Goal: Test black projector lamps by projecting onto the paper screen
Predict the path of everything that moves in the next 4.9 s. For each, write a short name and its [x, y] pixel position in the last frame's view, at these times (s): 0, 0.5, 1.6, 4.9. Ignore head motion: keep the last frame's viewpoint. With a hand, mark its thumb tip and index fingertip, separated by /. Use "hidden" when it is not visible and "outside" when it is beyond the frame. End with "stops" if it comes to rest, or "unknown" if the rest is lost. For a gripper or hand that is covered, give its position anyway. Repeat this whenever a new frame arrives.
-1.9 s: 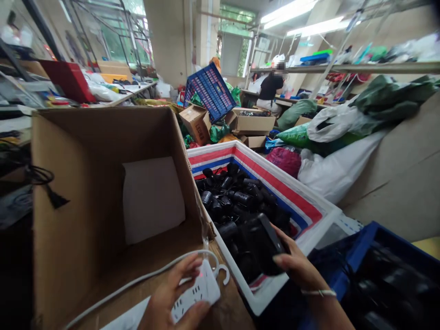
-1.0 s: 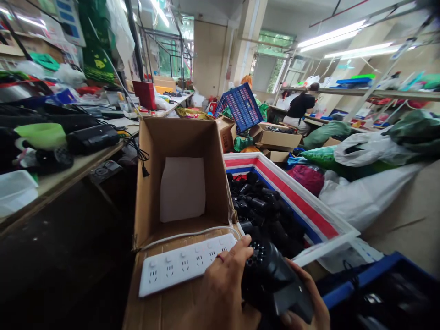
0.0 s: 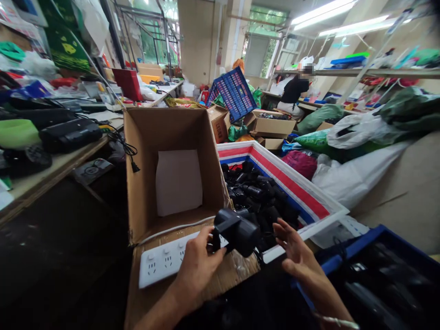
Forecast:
black projector lamp: [237, 231] [228, 209] [200, 198] [192, 216]
left hand: [224, 247]/[224, 234] [210, 227]/[198, 217] [176, 222]/[166, 217] [170, 230]/[165, 221]
right hand: [277, 259]/[274, 224] [259, 236]/[259, 233] [219, 229]/[218, 231] [222, 230]/[224, 231]

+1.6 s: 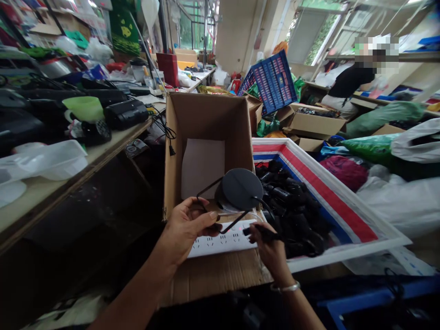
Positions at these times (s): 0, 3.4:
black projector lamp: [238, 192] [223, 207]
left hand: [222, 212]/[207, 204] [205, 217]/[199, 207]

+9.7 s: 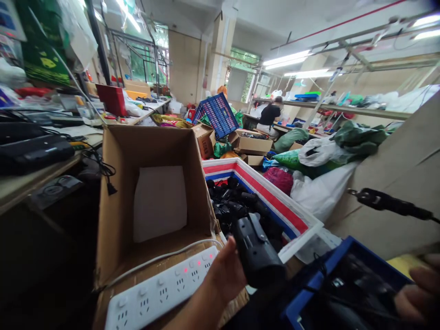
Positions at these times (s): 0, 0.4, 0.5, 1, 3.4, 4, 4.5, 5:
black projector lamp: [257, 249] [255, 254] [268, 265] [272, 282] [218, 266] [202, 268] [159, 240] [160, 241]
left hand: [232, 237]/[245, 236] [257, 255]/[230, 224] [270, 277]/[239, 234] [251, 290]/[250, 268] [227, 276]/[232, 259] [194, 256]/[187, 245] [115, 240]/[115, 239] [117, 248]/[120, 245]

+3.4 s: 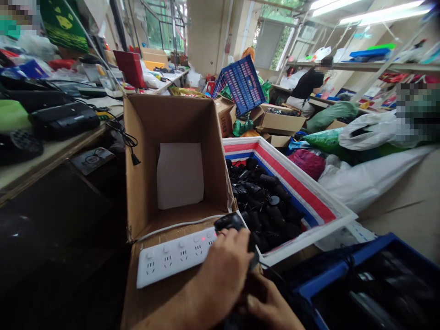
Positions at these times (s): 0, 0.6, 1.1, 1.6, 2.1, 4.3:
black projector lamp: [237, 243] [220, 241] [179, 210] [181, 212] [182, 210] [182, 232]
left hand: [247, 254]/[254, 240] [215, 232]/[207, 219] [139, 206]/[139, 205] [143, 213]/[144, 211] [145, 204]/[150, 212] [147, 201]/[152, 224]
right hand: [249, 302]/[243, 288] [305, 288]/[299, 285] [243, 228]/[237, 231] [228, 226]/[230, 229] [221, 227]/[228, 234] unknown

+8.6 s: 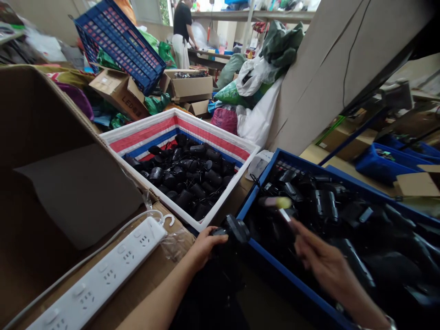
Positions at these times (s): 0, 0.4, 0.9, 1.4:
black projector lamp: [230, 235] [234, 244] [231, 233] [230, 235]
small yellow-tipped mallet: [283, 211] [273, 224] [270, 232] hidden
left hand: [227, 236]/[222, 229] [232, 247]/[225, 235] [228, 232]/[221, 229] [227, 231]/[220, 230]
right hand: [298, 242]/[292, 221] [281, 249]/[277, 236] [280, 260]/[273, 240] unknown

